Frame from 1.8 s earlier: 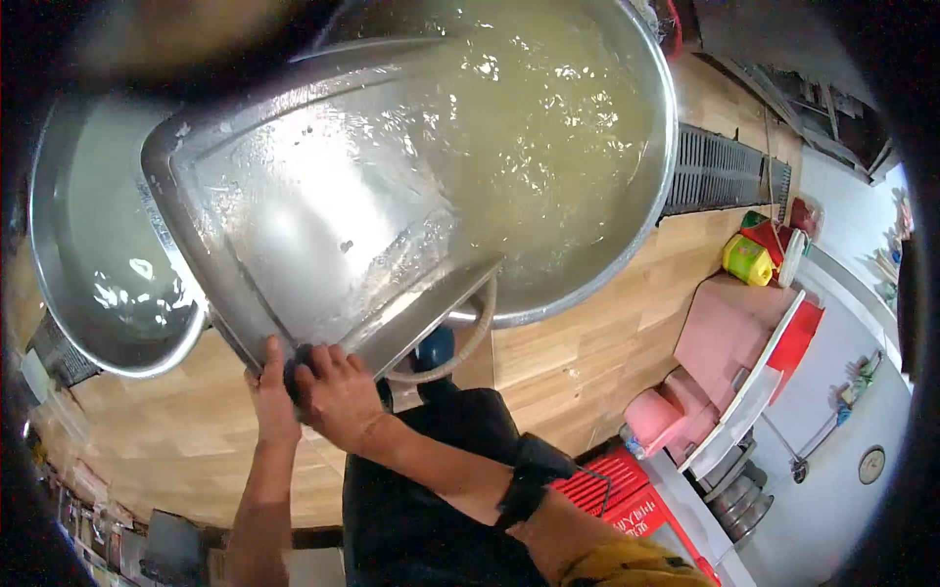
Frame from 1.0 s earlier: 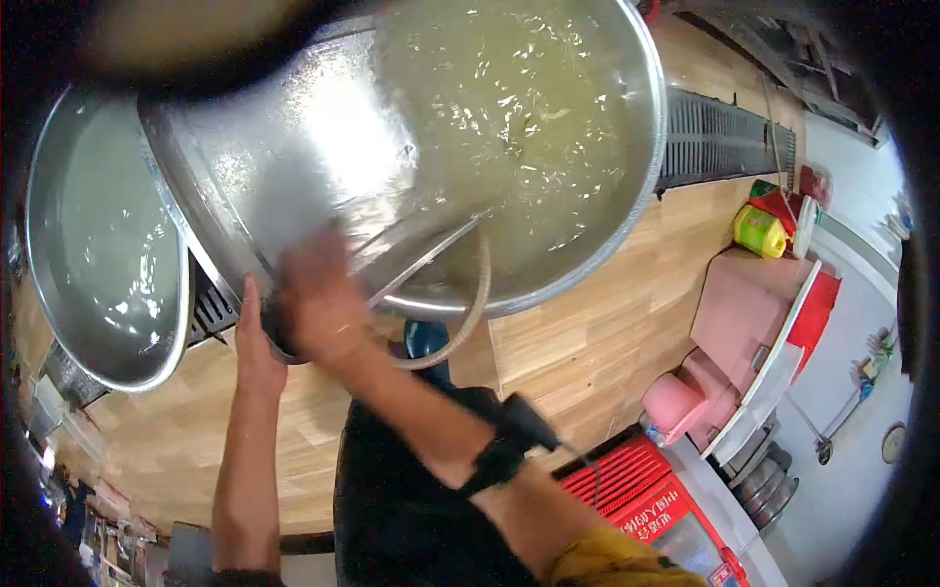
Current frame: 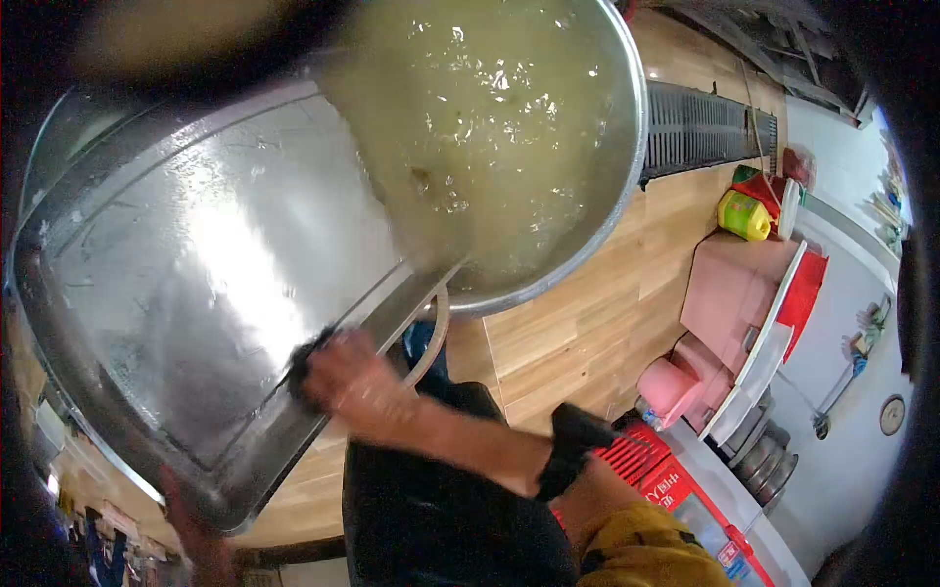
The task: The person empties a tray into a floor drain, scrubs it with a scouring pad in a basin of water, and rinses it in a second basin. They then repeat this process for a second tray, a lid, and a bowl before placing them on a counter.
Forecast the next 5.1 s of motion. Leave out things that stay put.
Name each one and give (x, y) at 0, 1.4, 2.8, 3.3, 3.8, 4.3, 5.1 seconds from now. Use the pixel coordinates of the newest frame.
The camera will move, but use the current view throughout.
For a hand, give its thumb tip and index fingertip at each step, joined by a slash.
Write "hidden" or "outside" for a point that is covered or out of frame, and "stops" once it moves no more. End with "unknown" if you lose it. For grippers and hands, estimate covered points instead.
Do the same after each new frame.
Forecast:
rectangular steel tray: (235, 271) (341, 164) (336, 189) (349, 231) (330, 235) (296, 286) (293, 259)
dark steel-wool scouring pad: (308, 367) (440, 369) (377, 280) (384, 327) (400, 300) (450, 256) (475, 254)
left hand: (164, 477)/(172, 458) (415, 348)/(385, 326) (327, 398)/(315, 351) (285, 456)/(282, 406) (216, 357)/(212, 337) (203, 407)/(216, 398) (221, 375)/(201, 361)
right hand: (338, 402)/(323, 382) (454, 389)/(445, 361) (390, 310)/(399, 246) (399, 365)/(396, 297) (395, 325)/(411, 270) (452, 242)/(458, 218) (470, 242)/(477, 229)

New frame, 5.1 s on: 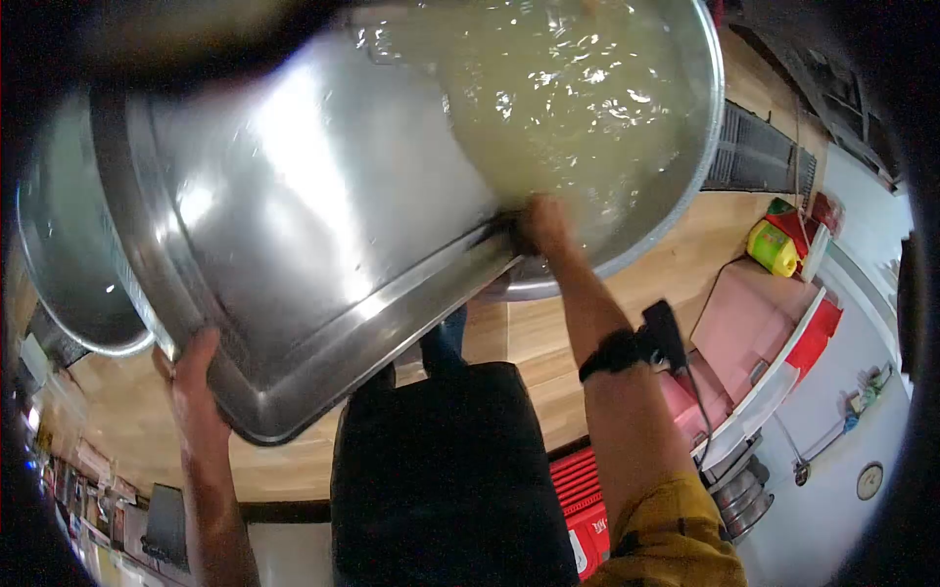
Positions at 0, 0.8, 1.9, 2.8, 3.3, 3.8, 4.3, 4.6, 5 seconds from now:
rectangular steel tray: (316, 198) (389, 95) (386, 70) (436, 170) (485, 152) (444, 128) (526, 174) (542, 194) (538, 196)
dark steel-wool scouring pad: (519, 230) (374, 228) outside (544, 126) (361, 176) (450, 11) (407, 308) (408, 337) (610, 304)
left hand: (204, 333)/(183, 311) (267, 147)/(267, 165) (245, 180)/(273, 202) (295, 304)/(305, 283) (300, 216)/(304, 232) (323, 230)/(325, 240) (382, 249)/(383, 265) (429, 247)/(403, 257) (416, 251)/(398, 252)
right hand: (516, 215)/(524, 203) (380, 236)/(379, 219) (248, 1)/outside (538, 121)/(554, 107) (368, 191)/(362, 160) (451, 7)/outside (408, 330)/(414, 302) (421, 350)/(426, 327) (580, 324)/(579, 318)

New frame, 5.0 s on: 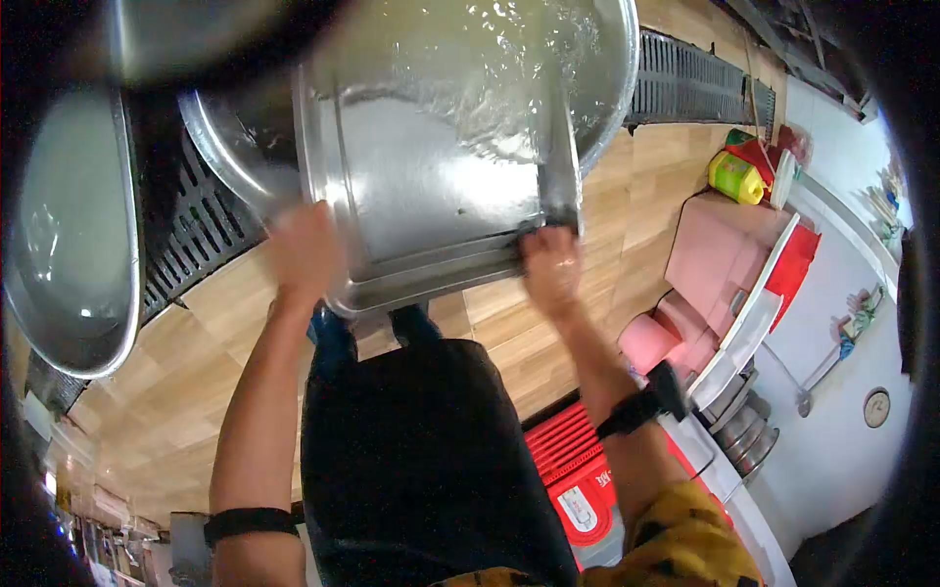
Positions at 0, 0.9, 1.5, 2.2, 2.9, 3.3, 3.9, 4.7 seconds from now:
rectangular steel tray: (438, 139) (365, 158) (307, 125) (294, 78) (297, 60) (298, 74) (326, 107) (370, 125)
dark steel-wool scouring pad: (540, 235) (406, 281) (448, 151) (282, 234) (207, 170) (307, 4) (214, 159) (298, 201)
left hand: (328, 212)/(316, 217) (226, 242)/(217, 250) (203, 172)/(191, 173) (200, 252)/(226, 223) (211, 257)/(239, 247) (236, 273)/(266, 255) (112, 199)/(133, 172) (268, 267)/(261, 248)
right hand: (512, 260)/(510, 254) (418, 298)/(420, 284) (466, 158)/(443, 127) (319, 238)/(312, 220) (216, 192)/(198, 177) (309, 11)/outside (197, 170)/(206, 150) (287, 201)/(304, 172)

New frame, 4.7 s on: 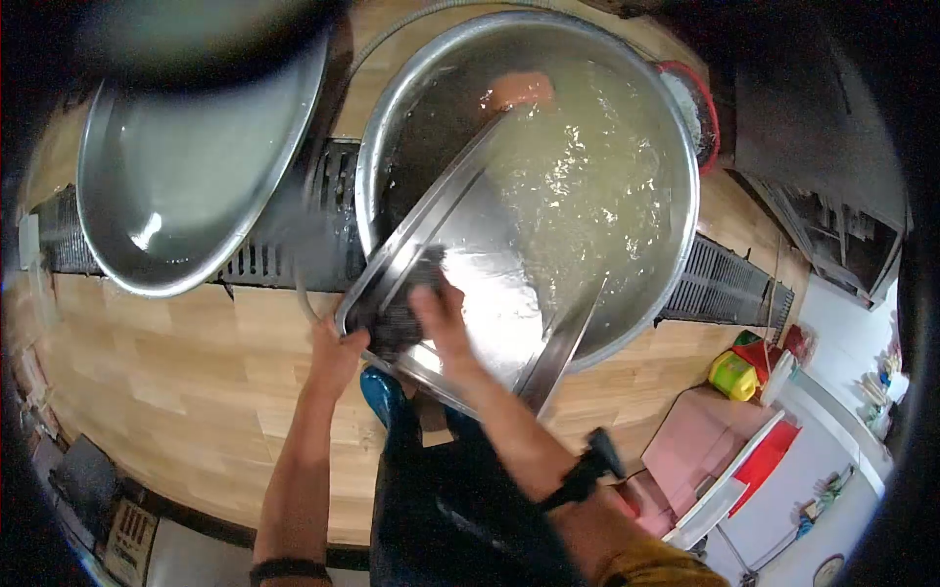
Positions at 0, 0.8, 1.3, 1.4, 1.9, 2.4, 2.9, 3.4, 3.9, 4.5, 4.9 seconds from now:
rectangular steel tray: (492, 264) (572, 321) (609, 365) (613, 377) (668, 480) (501, 310) (479, 247) (467, 217) (452, 225) (431, 227) (444, 219)
dark steel-wool scouring pad: (416, 291) (499, 361) (526, 363) (567, 407) (665, 529) (531, 398) (516, 289) (430, 328) (412, 149) (527, 177) (428, 251)
left hand: (365, 324)/(363, 306) (524, 469)/(503, 415) (620, 532)/(613, 510) (542, 497)/(544, 485) (490, 478)/(492, 473) (378, 444)/(360, 395) (397, 293)/(391, 279) (358, 269)/(372, 267) (355, 267)/(373, 278) (358, 278)/(372, 301) (361, 279)/(376, 301)
right hand: (413, 287)/(427, 270) (479, 369)/(506, 332) (538, 385)/(527, 359) (578, 423)/(557, 398) (689, 535)/(667, 524) (549, 416)/(537, 396) (539, 299)/(530, 275) (442, 357)/(451, 317) (402, 168)/(407, 138) (525, 178)/(535, 159) (432, 265)/(437, 236)

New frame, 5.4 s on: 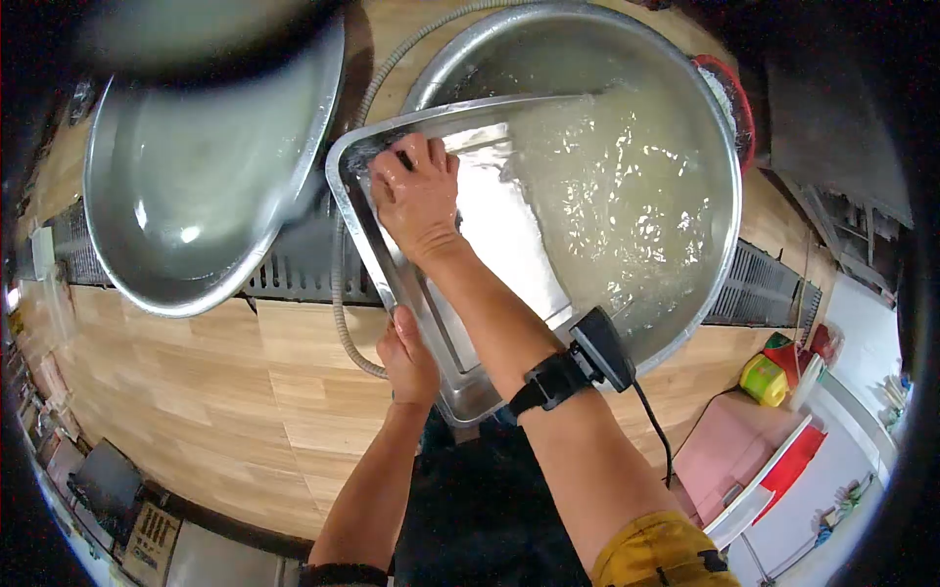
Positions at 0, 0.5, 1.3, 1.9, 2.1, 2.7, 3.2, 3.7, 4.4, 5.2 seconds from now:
rectangular steel tray: (492, 235) (489, 244) (519, 252) (507, 251) (507, 249) (487, 260) (499, 257) (500, 248) (522, 281) (528, 300)
dark steel-wool scouring pad: (388, 164) (448, 348) (551, 318) (584, 310) (461, 382) (626, 280) (473, 393) (367, 188) (437, 319) (640, 252)
left hand: (399, 310)/(417, 330) (408, 321)/(420, 337) (417, 319)/(411, 315) (417, 312)/(413, 313) (415, 310)/(420, 333) (400, 318)/(413, 322) (400, 353)/(421, 340) (413, 359)/(434, 356) (343, 255)/(376, 260) (358, 287)/(378, 290)
right hand: (380, 178)/(377, 173) (452, 373)/(441, 361) (554, 311)/(568, 277) (587, 333)/(585, 313) (483, 405)/(475, 388) (614, 272)/(622, 268) (488, 407)/(476, 393) (382, 198)/(373, 185) (461, 313)/(458, 292) (638, 236)/(630, 234)

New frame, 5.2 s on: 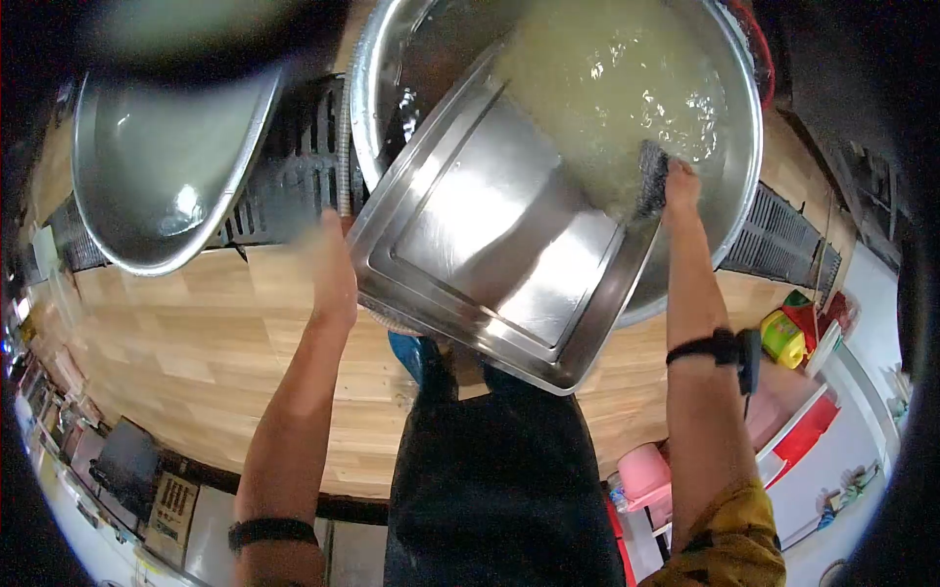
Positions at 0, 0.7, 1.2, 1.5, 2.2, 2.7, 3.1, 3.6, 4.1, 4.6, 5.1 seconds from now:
rectangular steel tray: (521, 220) (543, 223) (550, 227) (527, 217) (523, 218) (545, 198) (519, 203) (542, 189) (558, 203) (556, 218) (551, 240)
dark steel-wool scouring pad: (652, 176) (568, 252) (484, 323) (515, 336) (642, 202) (383, 252) (488, 108) (475, 172) (450, 264) (492, 332) (567, 413)
left hand: (328, 213)/(355, 217) (412, 241)/(405, 240) (412, 233)/(403, 235) (378, 208)/(360, 206) (387, 208)/(359, 207) (367, 192)/(372, 206) (386, 215)/(380, 231) (405, 245)/(409, 261) (392, 251)/(432, 256) (427, 268)/(415, 266) (491, 391)/(479, 377)
right hand: (649, 158)/(640, 157) (385, 317)/(384, 287) (483, 347)/(486, 333) (504, 358)/(512, 336) (644, 190)/(645, 176) (389, 275)/(376, 253) (483, 102)/(489, 80) (479, 188)/(472, 162) (438, 254)/(452, 253) (496, 358)/(497, 340) (576, 455)/(577, 433)

